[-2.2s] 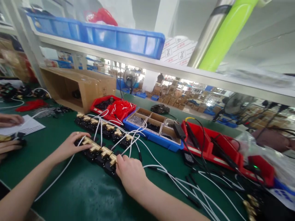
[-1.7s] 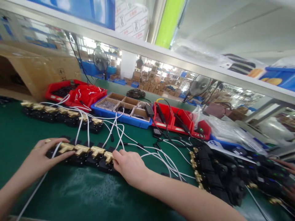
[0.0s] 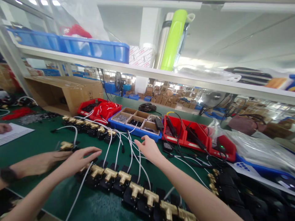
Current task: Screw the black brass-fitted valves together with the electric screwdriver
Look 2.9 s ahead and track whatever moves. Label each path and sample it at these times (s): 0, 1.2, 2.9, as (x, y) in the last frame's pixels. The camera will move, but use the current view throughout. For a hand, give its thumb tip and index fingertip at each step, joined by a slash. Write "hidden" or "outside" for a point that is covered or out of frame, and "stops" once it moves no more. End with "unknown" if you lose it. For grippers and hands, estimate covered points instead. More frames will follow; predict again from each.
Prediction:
row of black brass-fitted valves: (115, 180) (118, 180) (143, 202)
left hand: (105, 150)/(105, 151) (99, 181)/(105, 171) (101, 178)/(105, 168)
right hand: (135, 142)/(139, 141) (133, 194)/(132, 179) outside/(194, 207)

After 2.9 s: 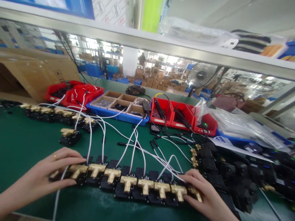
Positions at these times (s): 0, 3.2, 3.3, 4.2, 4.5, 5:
row of black brass-fitted valves: (127, 185) (131, 186) (130, 180) stops
left hand: (75, 171)/(82, 159) (81, 178)/(91, 164) (82, 156)/(85, 149) (107, 129)/(101, 129) (125, 131)/(118, 137) (107, 131)/(106, 142)

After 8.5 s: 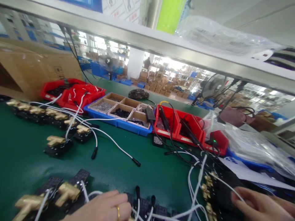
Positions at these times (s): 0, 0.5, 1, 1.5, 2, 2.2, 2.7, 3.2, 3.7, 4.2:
black valve with brass fitting: (57, 145) (57, 145) (57, 145) (58, 154) (69, 157) (75, 158) (85, 153) (94, 147) (109, 138) (104, 134)
black valve with brass fitting: (83, 133) (83, 133) (83, 133) (83, 133) (83, 133) hidden hidden hidden (90, 131) (91, 133)

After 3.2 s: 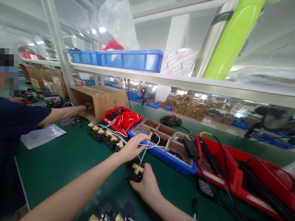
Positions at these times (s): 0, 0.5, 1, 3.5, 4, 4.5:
row of black brass-fitted valves: (105, 137) (105, 137) (105, 137) (134, 171) (155, 189) (176, 203)
black valve with brass fitting: (136, 173) (149, 165) (143, 159) (181, 204) outside outside
black valve with brass fitting: hidden (134, 154) (133, 156) (163, 191) (191, 212) outside
left hand: (144, 145)/(151, 142) (132, 159)/(132, 151) (127, 162)/(135, 151) unknown
right hand: (134, 181)/(139, 171) (148, 175)/(150, 165) (141, 167)/(143, 158) outside/(172, 190) outside/(200, 208) outside

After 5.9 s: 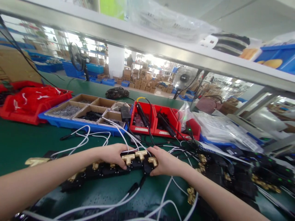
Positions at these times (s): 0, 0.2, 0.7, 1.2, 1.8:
row of black brass-fitted valves: (88, 171) (88, 171) (88, 171) (71, 175) (90, 180)
black valve with brass fitting: (151, 164) (153, 168) (160, 178) (164, 175) (170, 172)
black valve with brass fitting: (141, 158) (142, 173) (146, 179) hidden hidden
left hand: (124, 172)/(138, 152) (124, 181)/(139, 163) (124, 190)/(140, 162) (38, 178)/(61, 152) (70, 184)/(88, 160)
right hand: (152, 178)/(146, 157) (153, 182)/(148, 160) (161, 194)/(153, 164) (91, 191)/(97, 165) (110, 186)/(115, 175)

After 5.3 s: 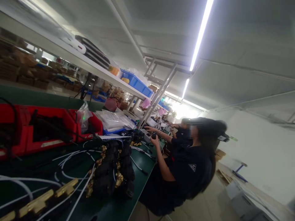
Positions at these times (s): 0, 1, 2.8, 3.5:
black electric screwdriver: outside outside outside (33, 120)

